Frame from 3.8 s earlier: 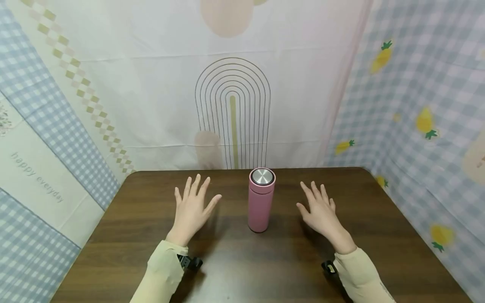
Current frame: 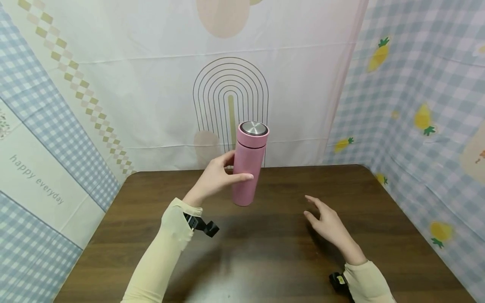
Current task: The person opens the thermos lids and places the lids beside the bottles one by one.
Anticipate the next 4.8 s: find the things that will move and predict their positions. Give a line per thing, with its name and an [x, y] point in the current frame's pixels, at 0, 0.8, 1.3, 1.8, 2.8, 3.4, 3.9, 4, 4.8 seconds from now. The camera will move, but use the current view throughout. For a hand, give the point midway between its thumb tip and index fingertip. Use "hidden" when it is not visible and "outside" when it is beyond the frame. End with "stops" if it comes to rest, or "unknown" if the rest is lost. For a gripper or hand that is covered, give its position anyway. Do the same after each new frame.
pink thermos bottle: [246, 174] [243, 180] [242, 186] [246, 190] [251, 203] [251, 205] stops
pink thermos lid with silver top: [253, 134] [264, 145] [265, 154] [268, 158] [278, 175] [279, 180] [280, 185] stops
left hand: [251, 166] [253, 173] [252, 180] [255, 184] [262, 198] [261, 201] [261, 205] stops

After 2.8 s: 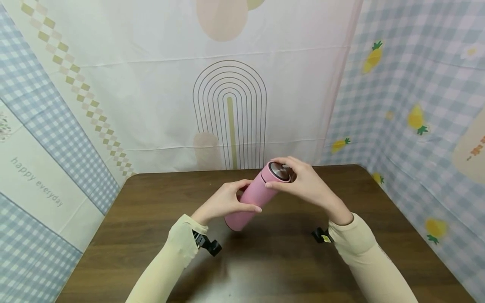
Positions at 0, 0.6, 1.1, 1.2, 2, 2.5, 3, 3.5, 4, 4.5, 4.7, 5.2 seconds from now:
pink thermos bottle: [251, 202] [250, 204] [249, 207] [249, 207] [248, 207] [246, 209] [245, 210] stops
pink thermos lid with silver top: [277, 174] [278, 179] [279, 184] [280, 183] [281, 186] [280, 189] [280, 191] [280, 197] [278, 194] [279, 195] stops
left hand: [262, 197] [260, 201] [260, 204] [261, 204] [259, 205] [258, 206] [258, 208] [257, 211] stops
right hand: [270, 174] [272, 181] [274, 186] [275, 186] [276, 185] [277, 186] [276, 191] [276, 200] [277, 192] [277, 196] stops

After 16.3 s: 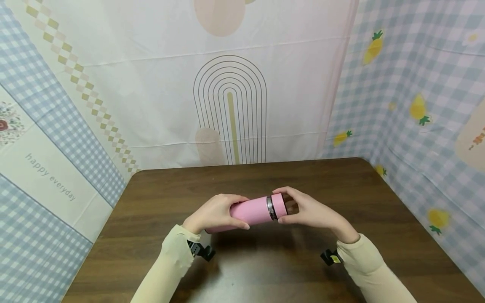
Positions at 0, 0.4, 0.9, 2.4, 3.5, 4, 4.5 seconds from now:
pink thermos lid with silver top: [279, 205] [279, 205] [279, 206] [304, 198] [311, 202] [315, 205] [314, 207]
right hand: [276, 206] [275, 204] [278, 207] [304, 196] [313, 200] [316, 205] [317, 208]

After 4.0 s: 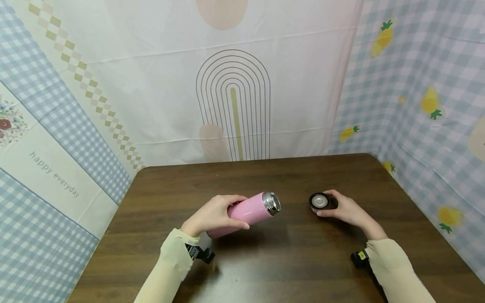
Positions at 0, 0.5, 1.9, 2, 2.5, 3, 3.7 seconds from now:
pink thermos bottle: [242, 214] [241, 213] [186, 186] [186, 187] [186, 189] [181, 189] [174, 194]
left hand: [251, 213] [251, 213] [188, 181] [188, 181] [187, 182] [182, 184] [175, 189]

